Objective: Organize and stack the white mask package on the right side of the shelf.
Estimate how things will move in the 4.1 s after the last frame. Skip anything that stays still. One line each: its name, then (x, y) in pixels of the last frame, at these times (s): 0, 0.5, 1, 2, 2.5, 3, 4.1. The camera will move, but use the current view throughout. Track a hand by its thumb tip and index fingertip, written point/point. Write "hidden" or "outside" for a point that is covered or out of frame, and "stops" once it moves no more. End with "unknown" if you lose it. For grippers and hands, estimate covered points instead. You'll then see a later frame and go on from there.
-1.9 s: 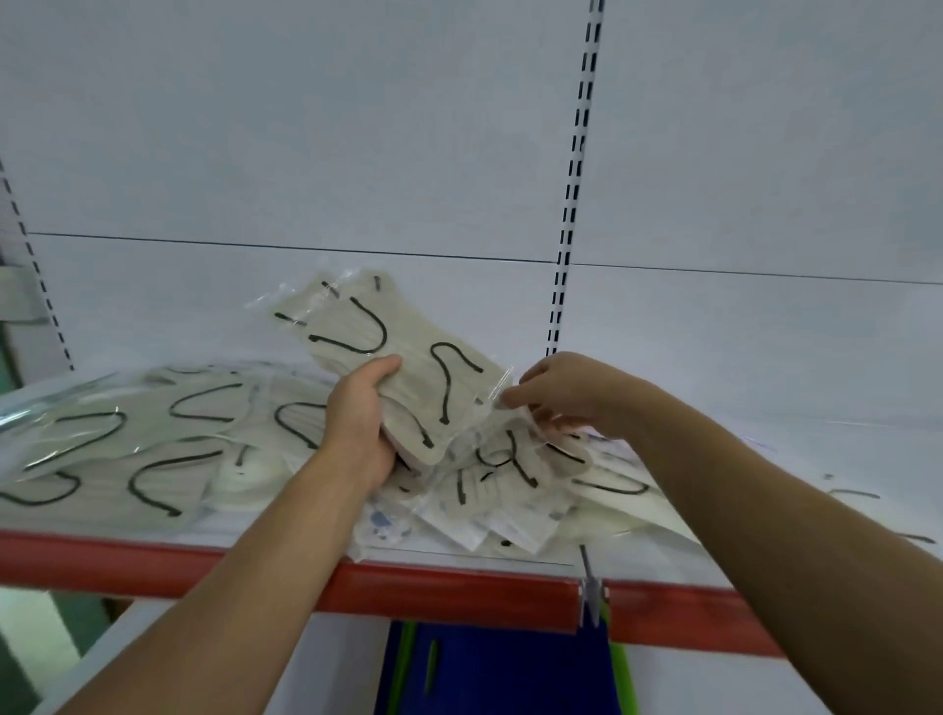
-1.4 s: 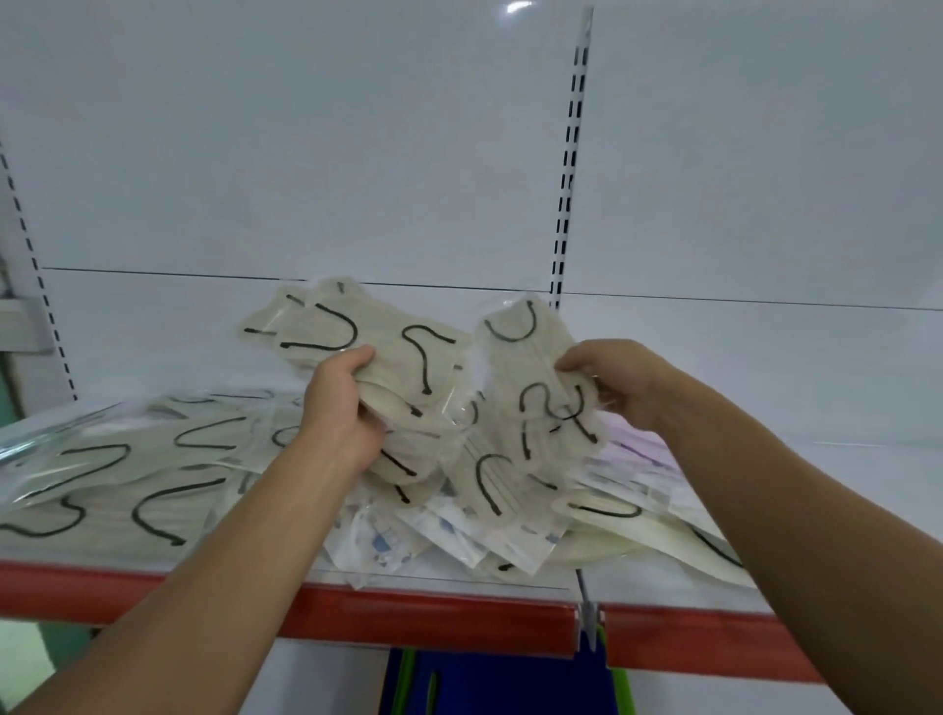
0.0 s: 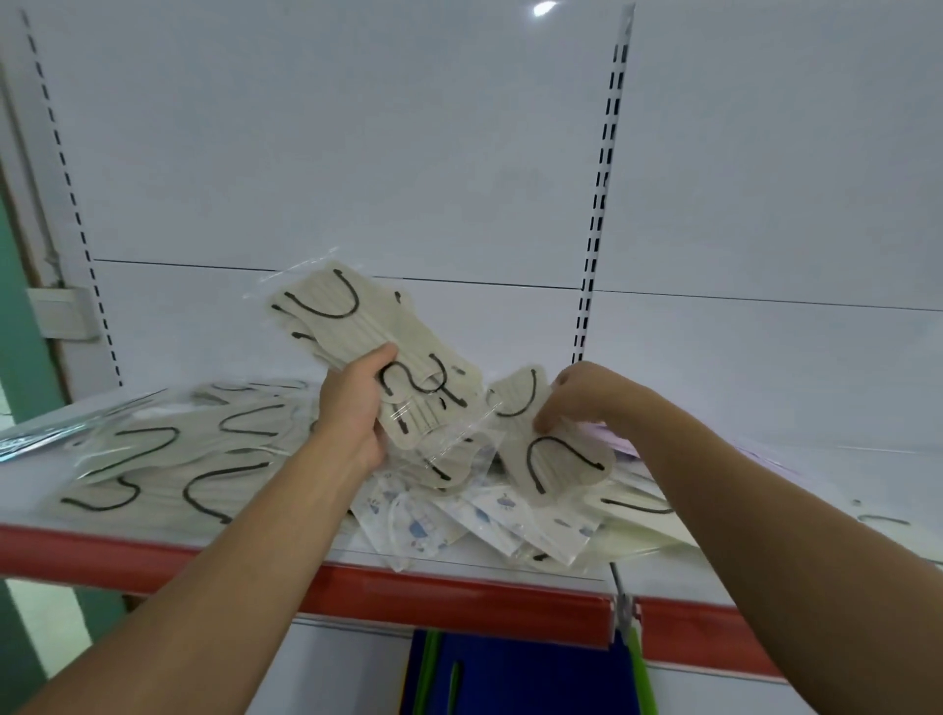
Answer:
stack of white mask packages: (377, 354) (386, 352) (403, 342) (263, 354) (190, 362) (134, 369) (706, 344)
white mask package with black loops: (545, 435) (540, 442) (606, 304) hidden hidden hidden hidden
white mask package with black loops: hidden hidden hidden (430, 461) (446, 348) (325, 416) hidden
left hand: (401, 351)/(408, 352) (409, 348)/(412, 349) (422, 337)/(421, 338) (295, 357)/(292, 359) (220, 356)/(246, 355) (169, 367)/(192, 369) (703, 339)/(708, 347)
right hand: (533, 428)/(553, 414) (531, 438)/(541, 408) (603, 305)/(591, 295) (394, 469)/(425, 421) (446, 372)/(459, 365) (315, 443)/(350, 408) (723, 346)/(718, 346)

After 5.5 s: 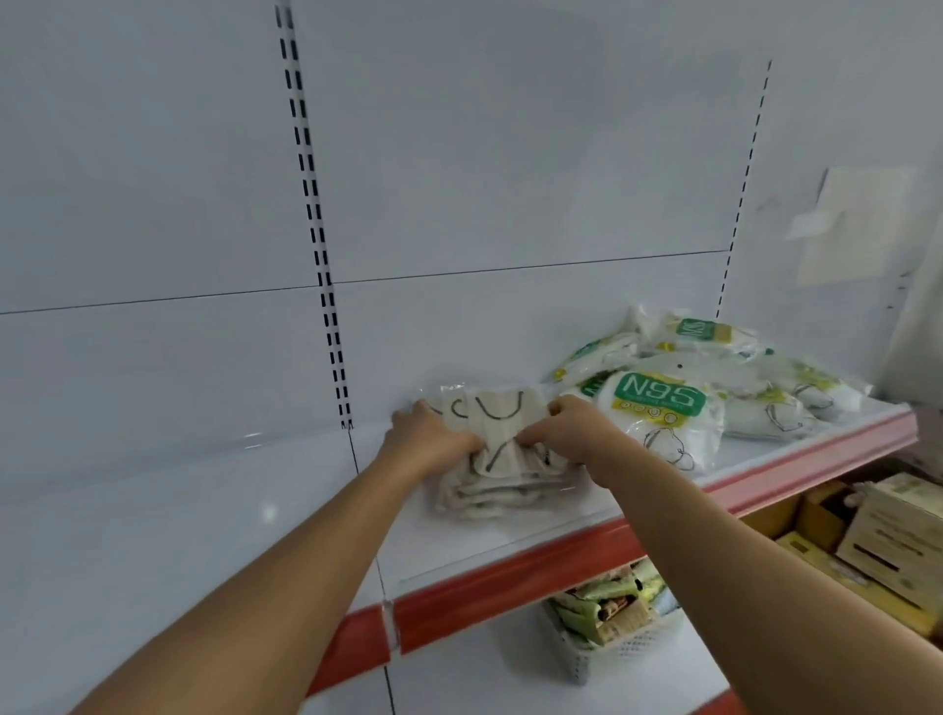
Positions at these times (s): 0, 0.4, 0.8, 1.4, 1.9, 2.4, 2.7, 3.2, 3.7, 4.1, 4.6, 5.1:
stack of white mask packages: (498, 447) (467, 448) (467, 448) hidden hidden hidden hidden hidden hidden hidden hidden hidden
left hand: (497, 441)/(442, 418) (425, 432)/(414, 432) outside unknown
right hand: (515, 437)/(536, 421) (452, 394)/(457, 372) outside unknown

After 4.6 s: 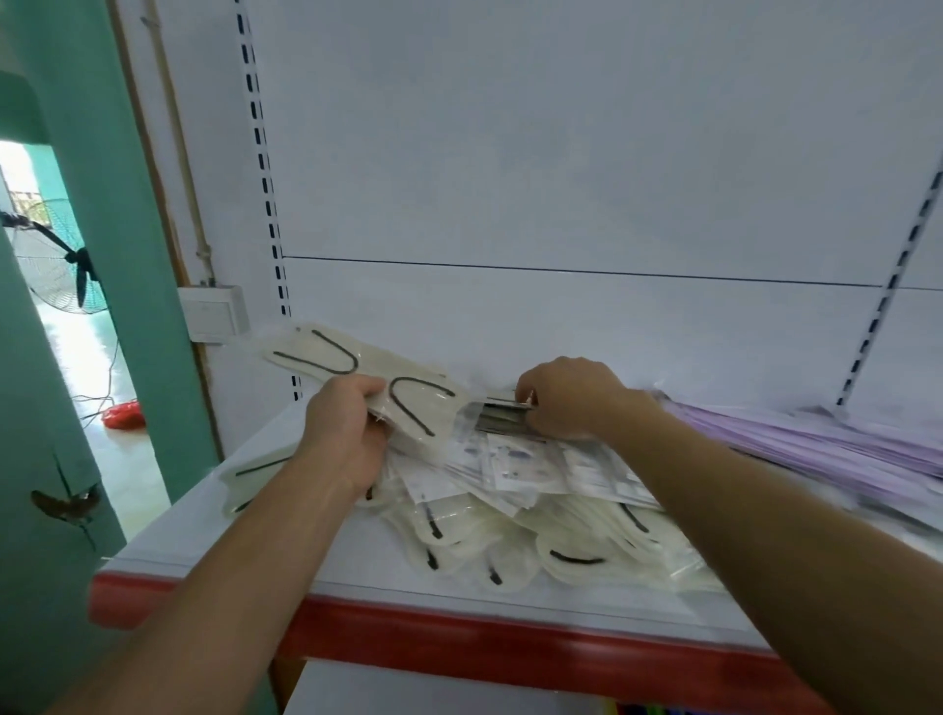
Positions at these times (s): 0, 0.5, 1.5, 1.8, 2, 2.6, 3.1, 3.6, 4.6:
stack of white mask packages: (368, 380) (420, 375) (411, 385) (348, 385) (349, 386) (351, 387) (360, 383) (360, 382) (377, 371)
left hand: (386, 387)/(392, 370) (424, 305)/(453, 325) (436, 379)/(436, 371) (369, 381)/(366, 360) (368, 382)/(362, 356) (370, 380)/(366, 354) (353, 319)/(420, 342) (388, 363)/(395, 350) (383, 340)/(416, 341)
right hand: (532, 406)/(519, 403) (513, 323)/(519, 335) (468, 385)/(456, 366) (520, 436)/(500, 407) (518, 417)/(496, 396) (554, 335)/(560, 349) (422, 367)/(414, 360) (508, 377)/(496, 372) (445, 333)/(434, 335)

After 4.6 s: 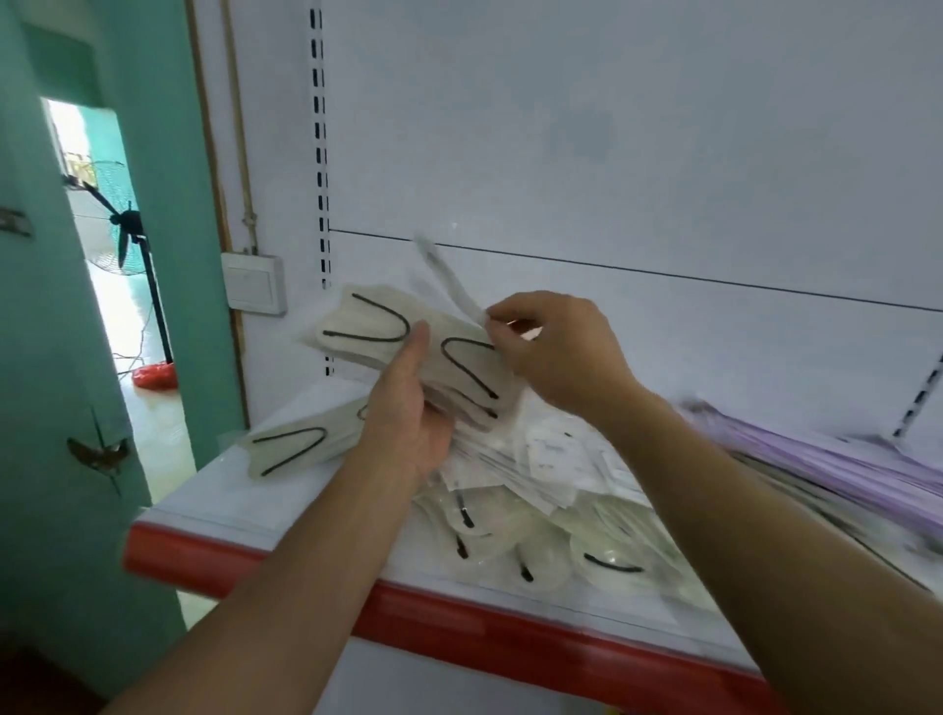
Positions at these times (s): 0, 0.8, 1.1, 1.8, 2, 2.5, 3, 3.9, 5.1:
stack of white mask packages: (420, 351) (130, 357) (127, 365) (397, 336) (505, 350) (621, 375) (606, 369) outside outside
left hand: (427, 320)/(459, 325) (157, 344)/(164, 324) (148, 355)/(154, 333) (429, 321)/(468, 321) (516, 331)/(526, 320) (644, 356)/(640, 340) (629, 350)/(621, 336) outside outside
right hand: (492, 318)/(480, 320) (343, 395)/(324, 372) (329, 409)/(319, 405) (419, 348)/(413, 333) (695, 379)/(673, 355) (843, 503)/(818, 492) (933, 405)/(898, 396) outside unknown

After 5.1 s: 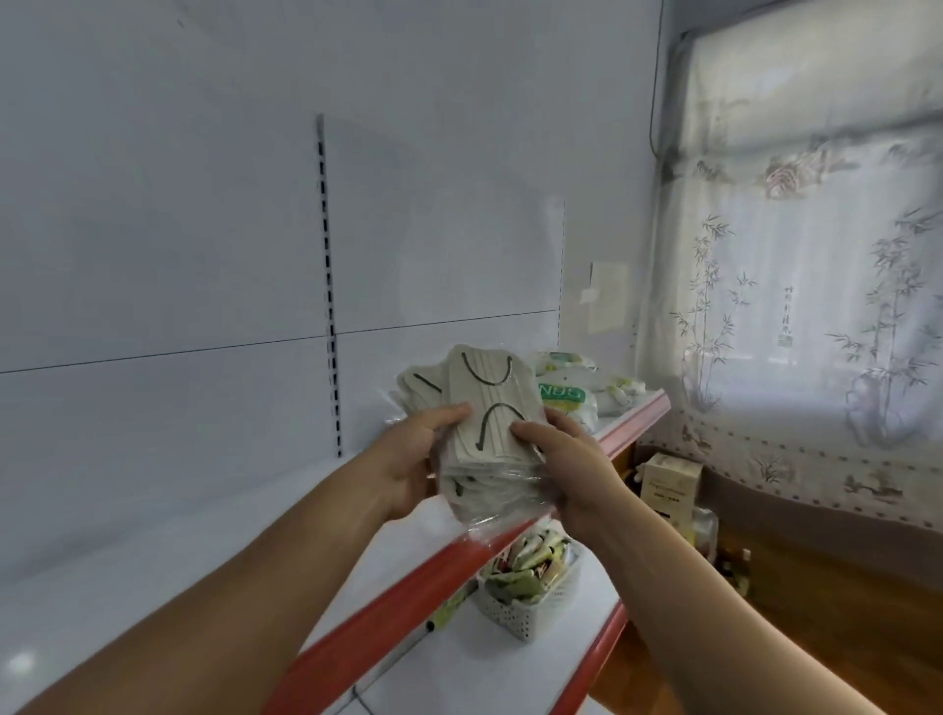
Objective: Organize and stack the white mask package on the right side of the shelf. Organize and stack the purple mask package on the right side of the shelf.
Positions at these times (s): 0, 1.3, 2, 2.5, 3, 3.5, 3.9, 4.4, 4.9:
stack of white mask packages: (486, 427) (451, 443) hidden hidden hidden hidden hidden hidden hidden
left hand: (473, 407)/(479, 420) (470, 407)/(457, 404) outside unknown
right hand: (509, 425)/(516, 408) (494, 413)/(486, 411) (23, 575)/outside outside outside outside unknown

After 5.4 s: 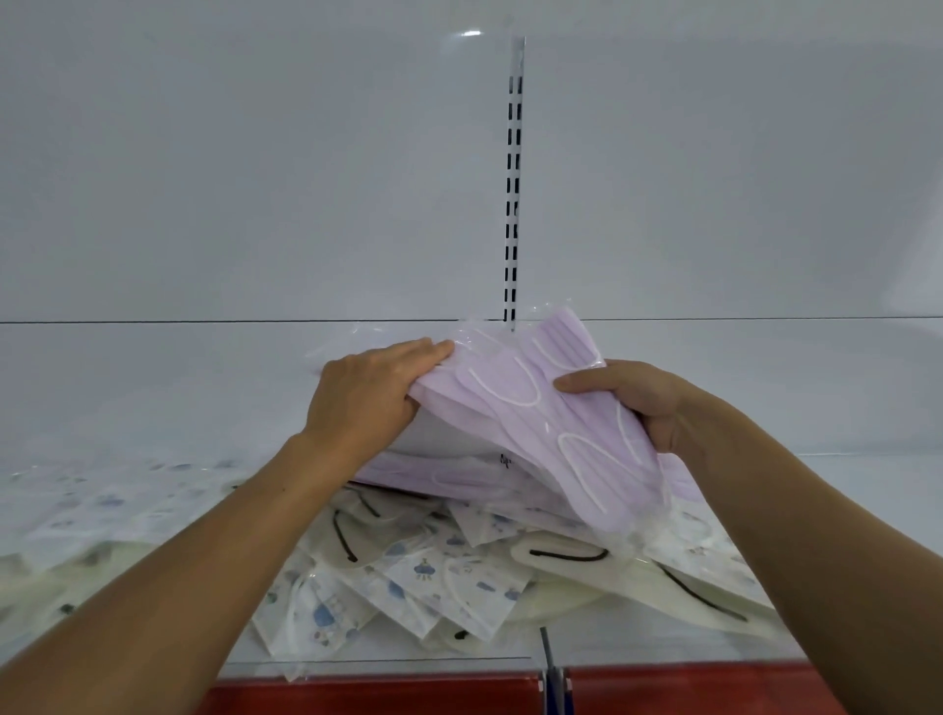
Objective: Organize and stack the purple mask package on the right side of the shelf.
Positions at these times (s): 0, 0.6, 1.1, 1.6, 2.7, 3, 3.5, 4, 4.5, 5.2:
large bunch of purple mask packages: (538, 417) (798, 440) outside outside (872, 458) stops
small bunch of purple mask packages: hidden (617, 477) (617, 477) (617, 477) (617, 477) (617, 477) (617, 477) (599, 467) (642, 371) (627, 375)
left hand: (406, 401)/(446, 354) (691, 396)/(734, 360) outside outside/(942, 436) outside (829, 509)/(788, 485) (671, 512)/(610, 496) (665, 517)/(607, 491) (663, 449)/(594, 399) (673, 385)/(648, 381)
right hand: (558, 389)/(548, 385) (880, 419)/(841, 405) outside outside (915, 421)/(891, 411) (719, 447)/(693, 433) (634, 446)/(633, 437) (634, 468)/(630, 450) (693, 378)/(702, 365) (683, 388)/(665, 382)

